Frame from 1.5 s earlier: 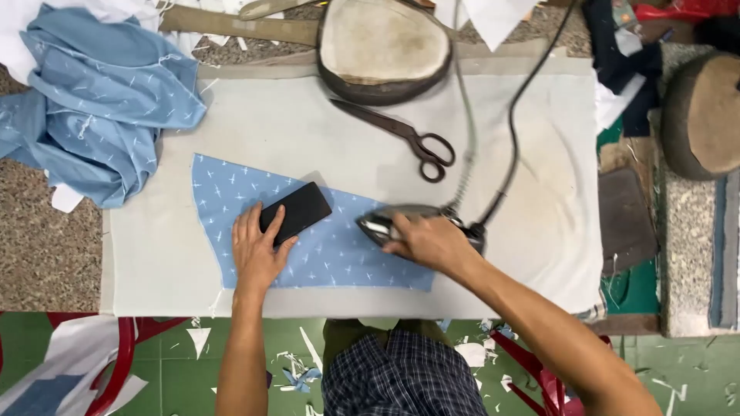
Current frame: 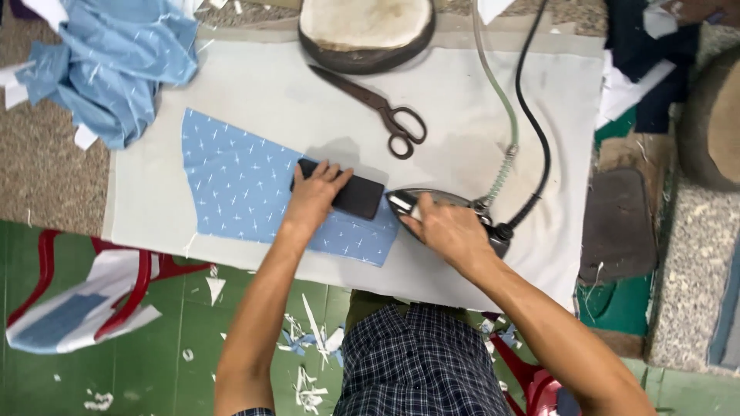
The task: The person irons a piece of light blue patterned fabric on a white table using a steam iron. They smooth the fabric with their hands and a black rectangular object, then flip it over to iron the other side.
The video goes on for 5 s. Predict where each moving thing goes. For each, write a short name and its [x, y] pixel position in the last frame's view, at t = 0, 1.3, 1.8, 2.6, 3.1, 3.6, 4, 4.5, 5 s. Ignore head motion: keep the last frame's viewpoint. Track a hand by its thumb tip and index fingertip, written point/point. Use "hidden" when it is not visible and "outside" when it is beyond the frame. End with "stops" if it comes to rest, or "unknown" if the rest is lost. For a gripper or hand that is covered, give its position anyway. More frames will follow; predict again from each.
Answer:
steam iron: [445, 220] [497, 227] [499, 213] stops
large dark tailor's scissors: [378, 106] [378, 106] [378, 106] [408, 193] [365, 349] [370, 307] [367, 294] [392, 304] [407, 162]
black rectangular block: [339, 190] [315, 141] stops
left hand: [326, 208]/[350, 170] [366, 255]/[364, 255] [400, 271]/[396, 234] [378, 265]/[377, 236] [367, 269]/[372, 243] [373, 260]/[377, 252] [371, 259]/[376, 252] [377, 263]/[373, 253] [377, 262]/[371, 257]
right hand: [403, 223]/[426, 215] [474, 198]/[505, 200] [506, 248]/[509, 219] [396, 230]/[418, 214] [353, 380]/[353, 361] [356, 334]/[354, 327] [350, 309]/[355, 306] [368, 321]/[376, 317] [403, 200]/[422, 177]

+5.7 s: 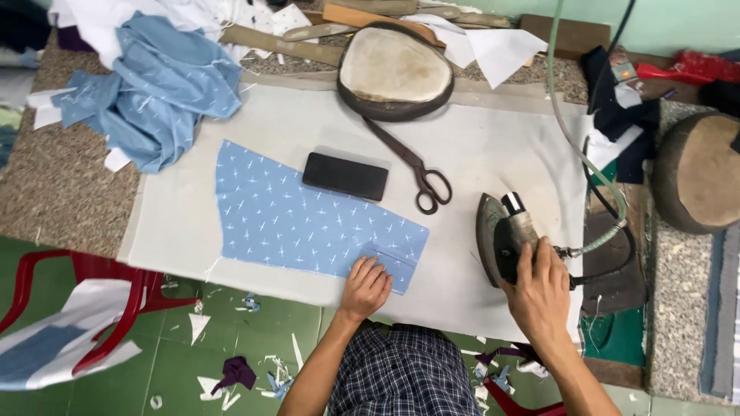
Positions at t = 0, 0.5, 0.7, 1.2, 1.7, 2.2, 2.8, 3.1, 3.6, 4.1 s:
steam iron: [512, 243] [511, 252] [487, 266] [267, 216] [217, 206] [207, 236] [218, 239] [258, 247] [319, 262] [346, 271]
black rectangular block: [345, 176] [345, 176] [347, 178] [232, 142] [215, 138] [224, 139] [230, 139] [233, 162] [227, 212] [234, 208]
left hand: [391, 276]/[386, 274] [374, 223]/[370, 196] [353, 198]/[368, 175] [234, 142]/[257, 146] [219, 130]/[248, 143] [231, 141]/[254, 145] [234, 164]/[249, 140] [244, 191]/[241, 162] [251, 228]/[245, 208] [252, 227]/[246, 207]
right hand: [504, 283]/[526, 246] [506, 229]/[513, 233] [478, 249]/[502, 229] [244, 202]/[266, 191] [187, 187]/[212, 191] [172, 228]/[197, 230] [176, 238]/[197, 233] [214, 263]/[236, 251] [288, 277]/[308, 263] [319, 278]/[339, 269]

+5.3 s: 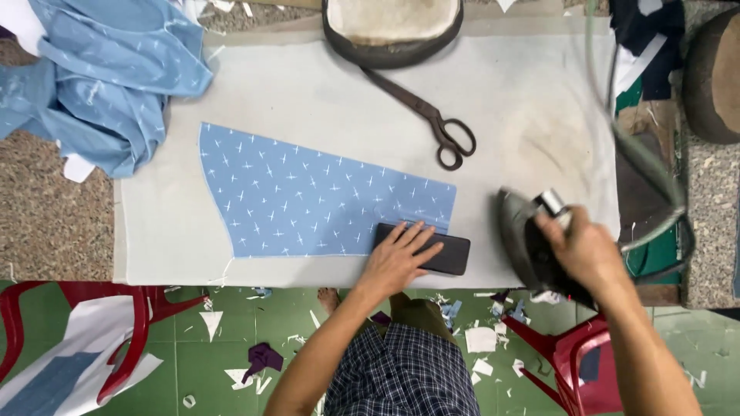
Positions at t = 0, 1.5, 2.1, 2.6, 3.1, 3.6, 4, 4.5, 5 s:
steam iron: [546, 245] [538, 129] stops
black rectangular block: [422, 248] [111, 183] stops
light blue patterned sleeve piece: [321, 202] [321, 202] [321, 202] [328, 202] [252, 234] [69, 399] [95, 401] [54, 389] [48, 384]
left hand: [432, 275]/[444, 243] [256, 155]/[250, 122] [211, 269]/[151, 246] [269, 190]/[262, 168] [210, 234]/[208, 226] outside outside outside [77, 406]/[77, 403]
right hand: [542, 218]/[562, 219] [420, 228]/[441, 209] [450, 133]/[464, 109] [406, 197]/[404, 193] [315, 211]/[309, 211] [45, 346]/[51, 340] [58, 329]/[63, 323] outside [92, 281]/[91, 270]

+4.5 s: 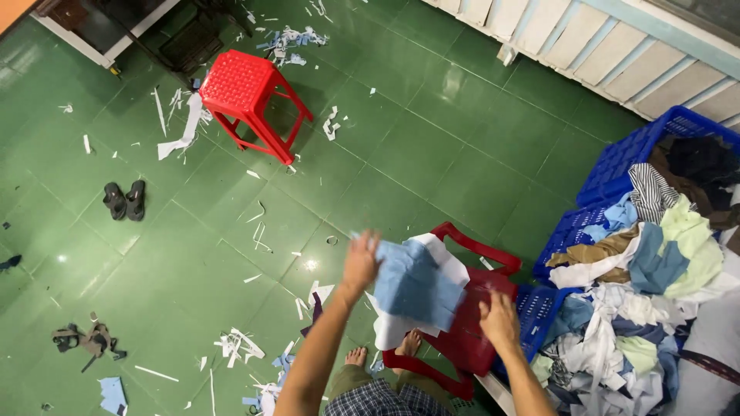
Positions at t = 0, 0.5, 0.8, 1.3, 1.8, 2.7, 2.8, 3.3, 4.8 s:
light blue patterned sleeve piece: [410, 283] [420, 266] stops
left hand: [385, 257]/[380, 232] [384, 341]/[387, 319] outside/[404, 410] outside outside outside outside outside outside
right hand: [482, 303]/[491, 289] [481, 388]/[491, 380] outside outside outside outside outside outside outside

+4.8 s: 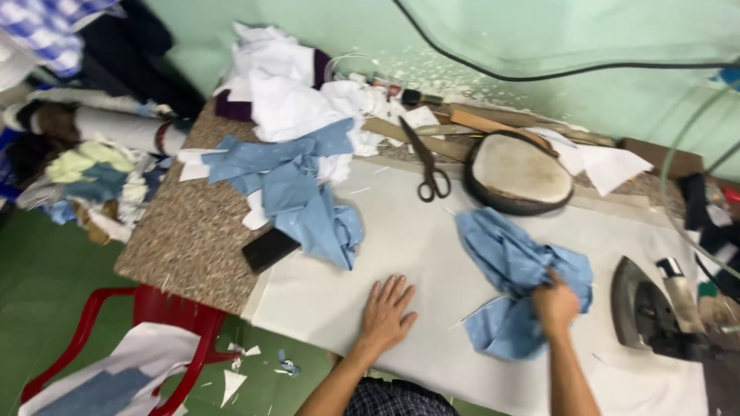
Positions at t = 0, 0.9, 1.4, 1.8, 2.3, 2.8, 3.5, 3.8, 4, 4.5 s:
light blue shirt front panel: [314, 220] [345, 229] [478, 299] [474, 299] [468, 298] [439, 323] [548, 407] outside [471, 392] outside
crumpled light blue patterned fabric: [523, 281] [333, 125] stops
small crumpled light blue fabric: hidden [340, 200] [340, 200] [340, 200] [340, 200] [340, 200] [364, 183] [353, 162] stops
left hand: [417, 315]/[414, 288] [307, 287]/[294, 267] [289, 283]/[291, 279] [313, 251]/[289, 229] [407, 294]/[412, 276] [350, 350]/[354, 334] [375, 195]/[358, 165] [454, 379]/[482, 329] outside [418, 338]/[445, 337]
right hand: [545, 287]/[547, 269] [390, 261]/[395, 264] [564, 368]/[585, 364] [519, 358]/[533, 345] [672, 322]/[694, 314] [522, 335]/[529, 352] outside outside outside outside

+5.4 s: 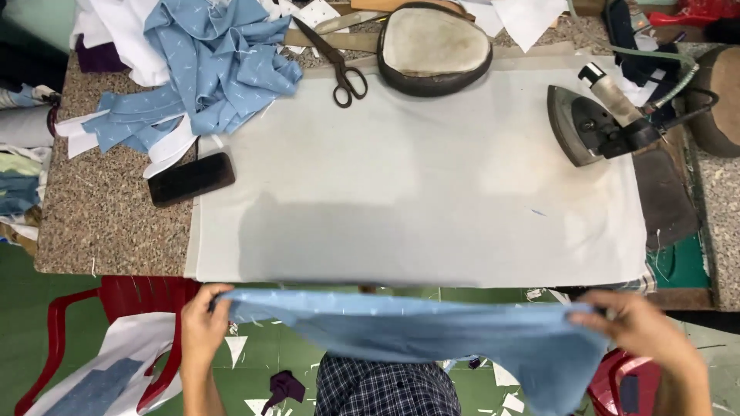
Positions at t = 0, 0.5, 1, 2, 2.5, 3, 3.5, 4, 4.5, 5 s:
steam iron: [595, 125] [595, 125] [595, 125] [604, 116] [602, 121] [439, 178] [295, 188] [449, 187] [532, 205] [529, 211]
light blue shirt front panel: [416, 329] [386, 221] [391, 193] stops
left hand: [228, 297]/[231, 292] [266, 167]/[263, 172] [318, 179]/[312, 159] [448, 205]/[441, 175] [461, 211]/[451, 184] [318, 200]/[303, 178] [254, 209]/[231, 187] [362, 177]/[349, 153] [359, 176]/[346, 153] [205, 208]/[184, 169]
right hand: [572, 322]/[566, 320] [527, 186]/[529, 181] [486, 192]/[498, 173] [622, 137]/[626, 133] [591, 102]/[599, 108] [429, 170]/[451, 168] [265, 195]/[284, 183] [431, 167]/[447, 177] [530, 179]/[547, 197] [533, 179]/[553, 198]

